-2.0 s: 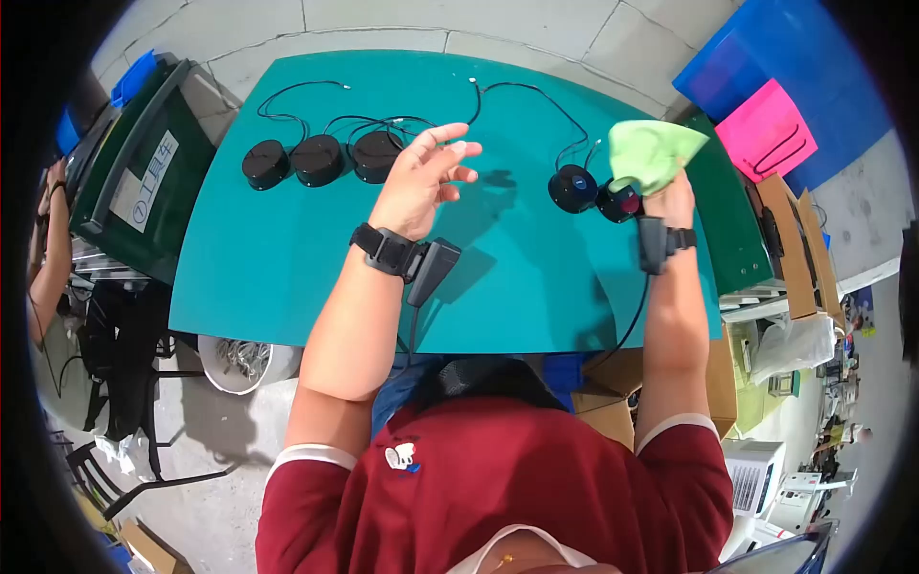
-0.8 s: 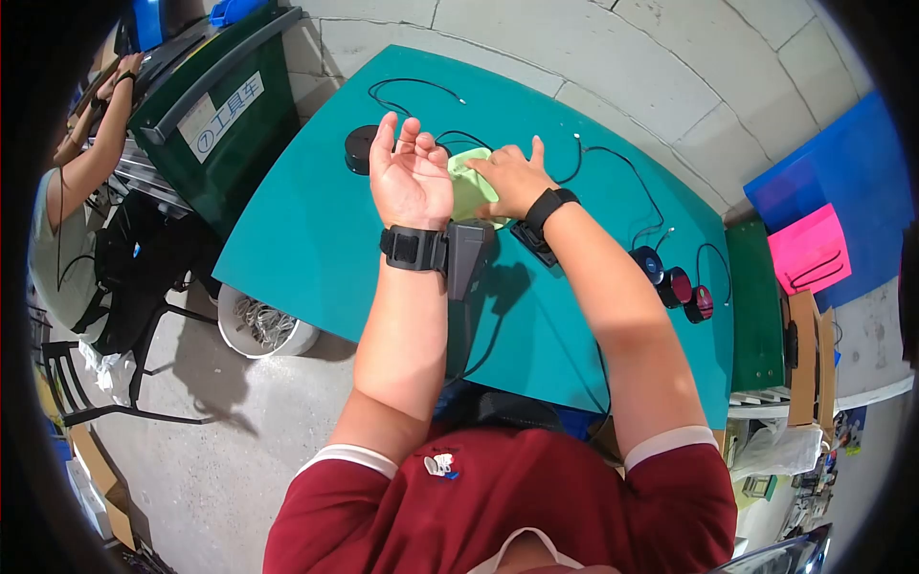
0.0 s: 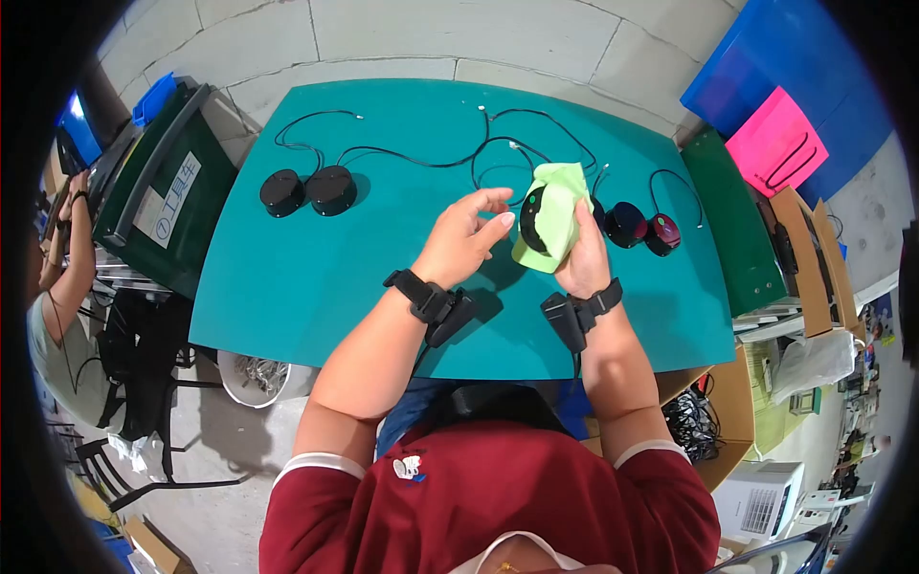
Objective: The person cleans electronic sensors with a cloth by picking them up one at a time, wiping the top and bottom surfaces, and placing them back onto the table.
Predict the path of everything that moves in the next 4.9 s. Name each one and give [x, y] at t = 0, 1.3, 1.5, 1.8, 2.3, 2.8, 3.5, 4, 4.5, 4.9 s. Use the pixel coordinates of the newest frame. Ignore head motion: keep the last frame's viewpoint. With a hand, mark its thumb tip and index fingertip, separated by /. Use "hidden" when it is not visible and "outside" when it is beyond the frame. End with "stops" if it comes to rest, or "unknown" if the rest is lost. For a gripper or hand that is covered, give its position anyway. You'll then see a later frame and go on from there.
light green cloth: [556, 215] [528, 236] [517, 229] [520, 233] [525, 240] [522, 229] [514, 170] [516, 204] [650, 218] [529, 150]
round black sensor with cable: [537, 220] [519, 242] [507, 238] [515, 239] [514, 239] [511, 229] [514, 221] [516, 217] stops
left hand: [516, 224]/[509, 193] [530, 265]/[514, 202] [528, 261]/[509, 190] [522, 234]/[521, 216] [524, 256]/[521, 211] [515, 260]/[512, 183] [396, 156]/[357, 135] unknown
right hand: [583, 200]/[555, 183] [546, 217]/[529, 203] [516, 240]/[522, 210] [530, 239]/[530, 218] [550, 234]/[534, 220] [526, 229]/[535, 186] [515, 189]/[507, 149] [525, 220]/[529, 197] [690, 208]/[672, 188] [577, 111]/[537, 97]

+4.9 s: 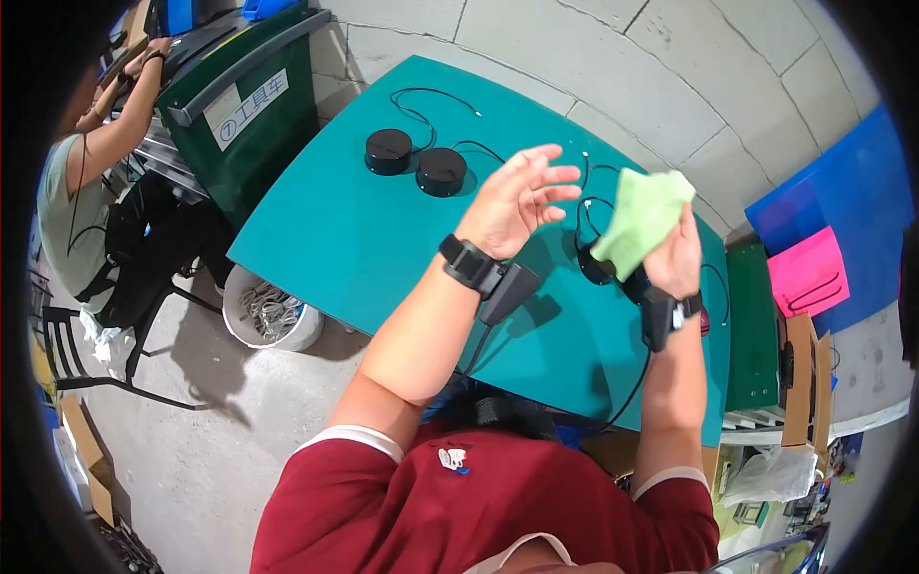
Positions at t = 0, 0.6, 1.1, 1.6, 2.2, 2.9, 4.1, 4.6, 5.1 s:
light green cloth: [642, 218] [448, 170] [449, 170] [428, 141] [431, 166] [618, 257] [654, 278] [628, 254] [623, 279]
round black sensor with cable: [441, 172] [441, 172] [441, 172] [441, 172] [441, 172] [621, 233] [569, 214] [579, 240] [587, 265]
left hand: [550, 165]/[557, 160] [577, 250]/[638, 222] [560, 223]/[624, 201] [558, 224]/[622, 200] [559, 221]/[622, 199] [608, 239]/[592, 198] [594, 211]/[601, 203] [621, 271]/[612, 199] [600, 291]/[628, 239]
right hand: [690, 204]/[664, 178] [474, 119]/[463, 119] [457, 148]/[460, 151] [442, 103]/[448, 106] [438, 173]/[434, 144] [660, 229]/[647, 206] [698, 290]/[680, 254] [621, 265]/[634, 213] [636, 265]/[634, 247]

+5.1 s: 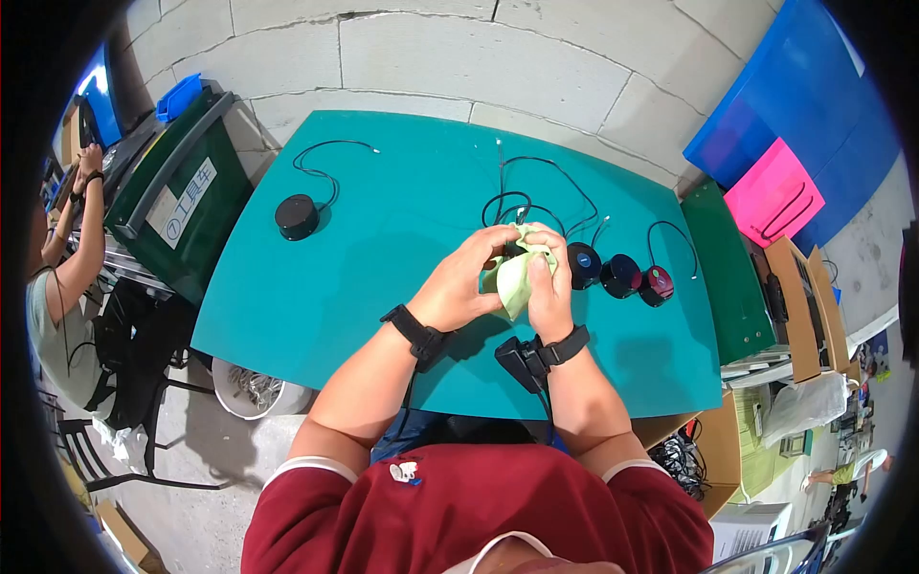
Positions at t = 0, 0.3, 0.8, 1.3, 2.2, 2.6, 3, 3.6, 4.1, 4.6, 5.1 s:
light green cloth: [518, 276] [513, 261] [544, 271] [548, 268] [606, 262] [605, 262] [601, 261] [600, 261] [632, 239] [606, 246] [528, 277]
round black sensor with cable: [504, 267] [499, 266] [530, 280] [489, 224] [446, 191] [448, 243] [465, 245] stops
round black sensor with cable: [296, 217] [296, 217] [296, 217] [296, 217] [296, 217] [296, 217] [296, 217] [296, 217] [298, 213] [389, 194] [460, 223]
left hand: [507, 294]/[516, 232] [512, 289]/[509, 223] [510, 316]/[523, 236] [470, 245]/[480, 193] [439, 175]/[448, 176] [453, 232]/[433, 227] [473, 237]/[449, 227] [464, 248]/[434, 219] [305, 234]/[281, 189] [394, 225]/[367, 154] [519, 290]/[548, 208]
right hand: [532, 257]/[528, 238] [517, 279]/[516, 255] [571, 253]/[537, 244] [595, 239]/[567, 232] [660, 259]/[640, 241] [655, 256]/[635, 239] [653, 254]/[634, 238] [651, 254]/[631, 236] [666, 259]/[660, 228] [652, 253]/[634, 219] [532, 270]/[538, 222]

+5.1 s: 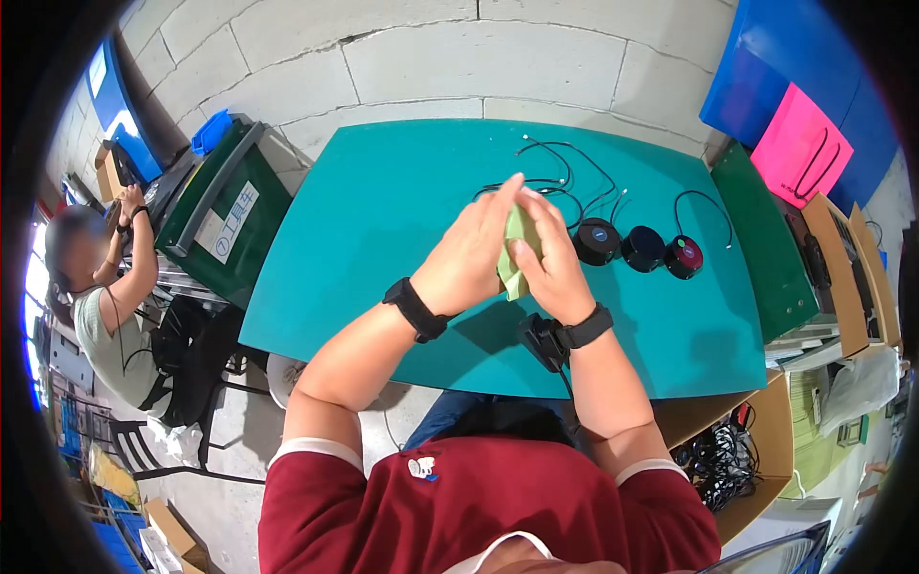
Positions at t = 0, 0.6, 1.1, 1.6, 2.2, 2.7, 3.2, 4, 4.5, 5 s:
light green cloth: [515, 248] [560, 238] [526, 245] [521, 244] [528, 243] [552, 245] [503, 233] [514, 249] [539, 250] [594, 225]
round black sensor with cable: [452, 207] [538, 234] [523, 258] [506, 256] [521, 259] [536, 262] [490, 252] [502, 265] [519, 257] [487, 220]
left hand: [513, 263]/[520, 179] [532, 277]/[528, 208] [526, 283]/[521, 222] [519, 284]/[513, 220] [527, 286]/[517, 218] [528, 292]/[530, 218] [495, 276]/[505, 207] [508, 299]/[526, 229] [519, 288]/[532, 228] [469, 224]/[488, 192]
right hand: [516, 240]/[520, 194] [579, 210]/[552, 207] [554, 221]/[529, 207] [527, 242]/[523, 221] [554, 228]/[529, 228] [567, 214]/[553, 231] [510, 248]/[520, 205] [506, 249]/[517, 247] [550, 217]/[547, 219] [626, 210]/[606, 192]

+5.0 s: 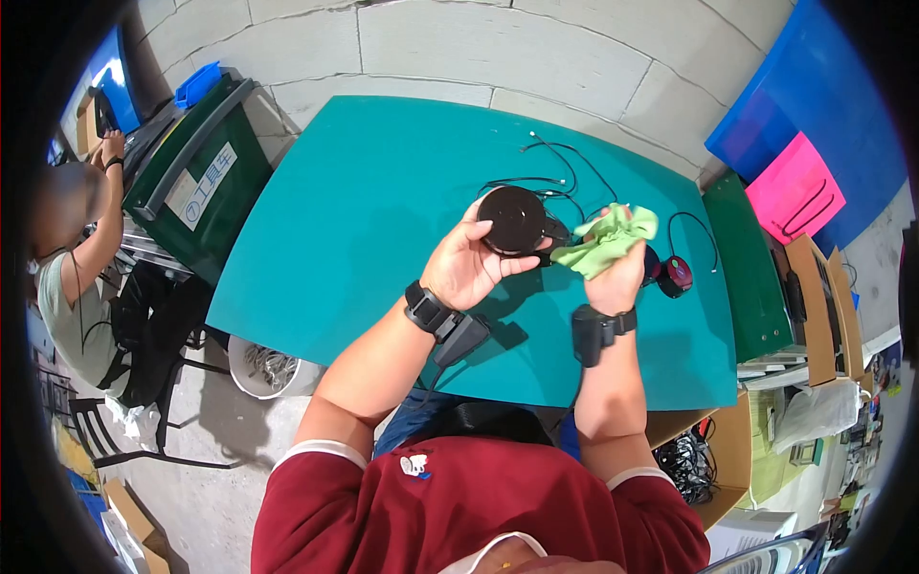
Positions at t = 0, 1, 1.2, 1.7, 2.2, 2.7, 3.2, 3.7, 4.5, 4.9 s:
light green cloth: [606, 238] [610, 237] [609, 237] [609, 237] [608, 238] [608, 243] [612, 238] [582, 204] [469, 241] [486, 205]
round black sensor with cable: [511, 221] [355, 160] [349, 192] [348, 205] stops
left hand: [494, 223]/[512, 190] [355, 154]/[355, 154] [350, 183]/[343, 181] [319, 180]/[315, 186] [451, 170]/[445, 153] [407, 137]/[394, 146] [333, 145]/[325, 148] [324, 179]/[321, 187] [414, 173]/[430, 161] [435, 193]/[435, 180]

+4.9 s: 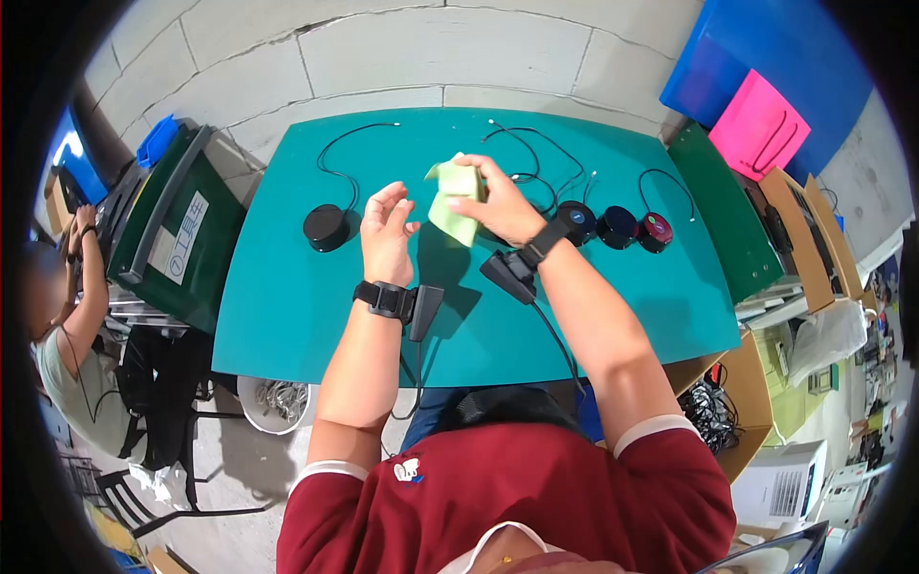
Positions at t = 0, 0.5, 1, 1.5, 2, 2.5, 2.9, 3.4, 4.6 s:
light green cloth: [455, 199] [490, 230] [499, 243] [512, 238] [524, 255] [528, 249] [500, 232] [508, 233] [554, 215]
round black sensor with cable: hidden [478, 243] [481, 259] [488, 255] [495, 252] [508, 248] [476, 218] [490, 236] [419, 214]
left hand: [405, 198]/[402, 186] [476, 240]/[477, 215] [484, 258]/[481, 224] [505, 277]/[491, 209] [498, 285]/[505, 217] [512, 285]/[505, 214] [491, 241]/[464, 205] [504, 265]/[480, 209] [417, 207]/[405, 202]
right hand: [451, 201]/[456, 163] [486, 264]/[492, 212] [499, 264]/[497, 224] [509, 241]/[506, 220] [525, 226]/[513, 213] [532, 217]/[504, 212] [504, 243]/[504, 203] [512, 234]/[506, 201] [589, 206]/[562, 190]

